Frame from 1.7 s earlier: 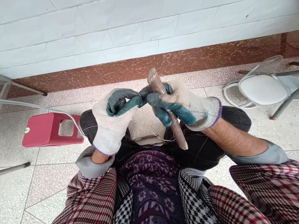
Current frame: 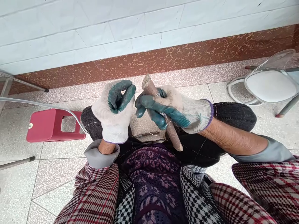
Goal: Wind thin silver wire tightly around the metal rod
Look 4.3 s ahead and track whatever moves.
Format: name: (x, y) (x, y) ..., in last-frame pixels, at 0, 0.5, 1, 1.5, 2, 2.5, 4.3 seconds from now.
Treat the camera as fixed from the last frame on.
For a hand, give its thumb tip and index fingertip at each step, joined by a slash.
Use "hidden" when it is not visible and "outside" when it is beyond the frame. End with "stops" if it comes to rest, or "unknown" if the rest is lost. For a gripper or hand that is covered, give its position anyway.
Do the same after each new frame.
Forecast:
metal rod: (163, 113) (158, 110) (151, 109) (172, 94) (175, 92) (177, 89) (156, 113)
thin silver wire: (157, 95) (155, 97) (155, 109) (179, 92) (183, 88) (176, 104) (160, 117)
left hand: (132, 90)/(128, 85) (132, 92)/(125, 84) (139, 90)/(132, 89) (134, 89)/(127, 93) (132, 93)/(122, 95) (132, 92)/(122, 96) (133, 87)/(130, 97)
right hand: (132, 106)/(149, 109) (133, 105)/(139, 103) (136, 120)/(141, 117) (143, 104)/(157, 103) (146, 100)/(162, 99) (150, 89)/(169, 95) (139, 128)/(158, 122)

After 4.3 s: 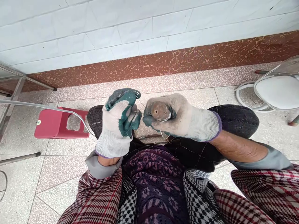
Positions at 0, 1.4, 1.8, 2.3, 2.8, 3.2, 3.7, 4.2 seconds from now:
metal rod: (161, 114) (157, 125) (184, 105) (189, 84) (223, 52) (203, 59) (179, 64) (154, 72)
thin silver wire: (165, 119) (142, 111) (146, 105) (189, 89) (160, 58) (158, 62) (179, 60) (154, 62)
right hand: (144, 128)/(162, 123) (152, 117)/(149, 117) (163, 110)/(164, 111) (163, 64)/(182, 69) (203, 32)/(216, 32) (198, 17)/(203, 32) (176, 23)/(180, 44) (150, 49)/(156, 60)

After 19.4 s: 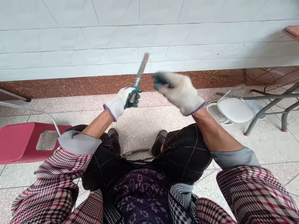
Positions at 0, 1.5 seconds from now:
metal rod: (139, 77) (158, 84)
thin silver wire: (137, 82) (148, 93)
left hand: (138, 90)/(142, 93) (146, 98)/(145, 101)
right hand: (155, 85)/(150, 79) (144, 108)/(143, 111)

